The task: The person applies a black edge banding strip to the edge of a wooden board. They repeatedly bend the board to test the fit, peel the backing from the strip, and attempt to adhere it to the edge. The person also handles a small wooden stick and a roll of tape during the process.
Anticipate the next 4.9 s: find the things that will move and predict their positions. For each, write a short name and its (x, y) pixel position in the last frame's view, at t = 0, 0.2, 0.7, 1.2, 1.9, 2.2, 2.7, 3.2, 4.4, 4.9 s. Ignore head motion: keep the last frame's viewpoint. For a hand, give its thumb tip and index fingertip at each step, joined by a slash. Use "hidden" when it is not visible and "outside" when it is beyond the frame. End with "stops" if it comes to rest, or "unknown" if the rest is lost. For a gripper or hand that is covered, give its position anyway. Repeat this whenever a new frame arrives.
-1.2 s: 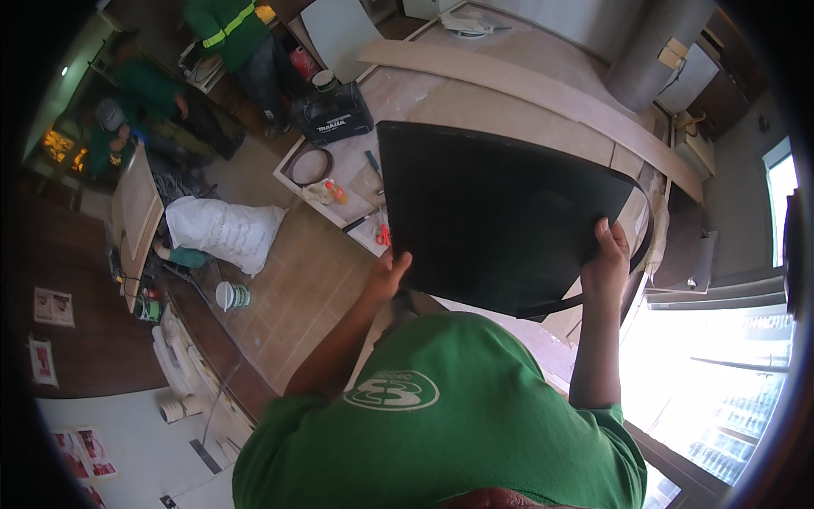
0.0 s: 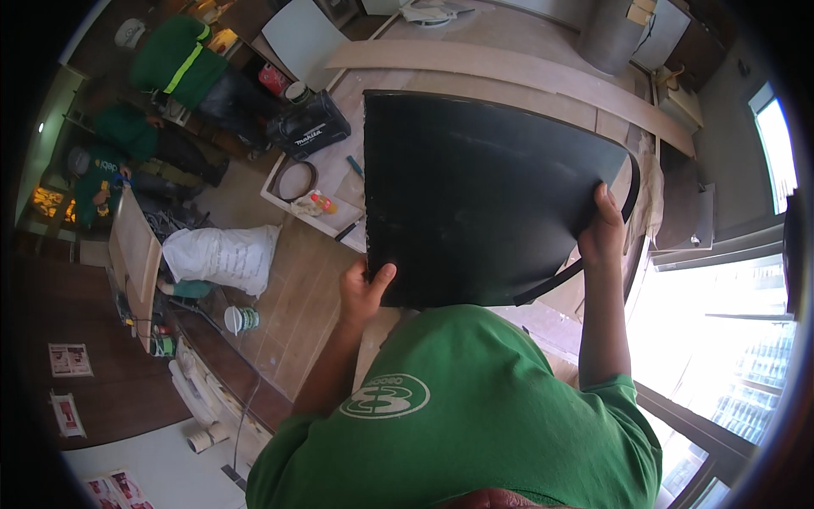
black wooden board with edge banding strip: (481, 201) (477, 202) (481, 191) (511, 156) (493, 183) (510, 216) (476, 211) (458, 186) (432, 297) (378, 319)
left hand: (391, 265)/(387, 259) (384, 249)/(379, 227) (338, 200)/(341, 182) (409, 313)/(426, 309) (359, 227)/(364, 221) (417, 303)/(422, 302) (370, 256)/(365, 246) (364, 191)/(368, 207) (382, 374)/(387, 340) (353, 358)/(352, 334)
right hand: (602, 183)/(584, 171) (603, 187)/(587, 171) (618, 196)/(610, 172) (631, 166)/(626, 154) (606, 186)/(601, 173) (594, 214)/(596, 197) (581, 191)/(574, 180) (561, 119)/(545, 118) (466, 249)/(467, 256) (418, 271)/(420, 273)

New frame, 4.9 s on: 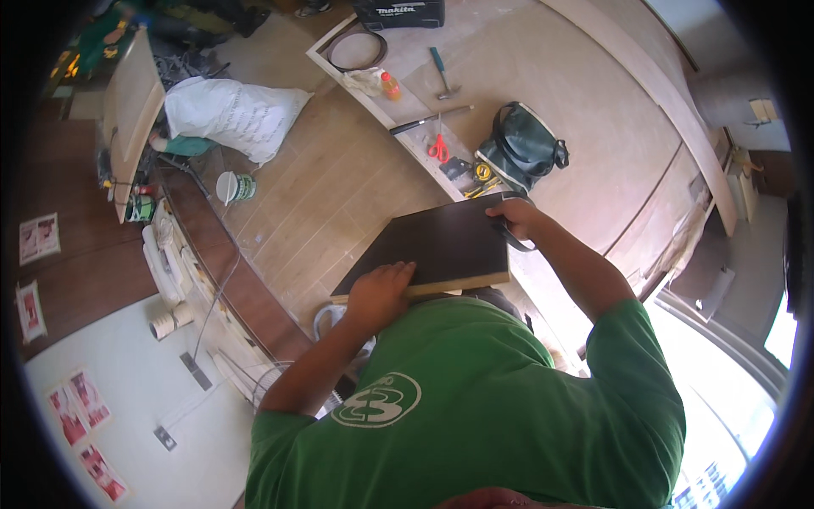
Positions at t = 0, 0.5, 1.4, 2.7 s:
black wooden board with edge banding strip: (435, 251) (346, 256) (337, 247) (401, 193)
yellow utility knife: (483, 188) (483, 188) (483, 188) (480, 345)
left hand: (403, 294)/(410, 265) (312, 289)/(309, 277) (295, 296)/(287, 297) (342, 214)/(333, 196)
right hand: (487, 208)/(486, 211) (496, 220)/(497, 220) (478, 219)/(479, 227) (469, 344)/(472, 343)

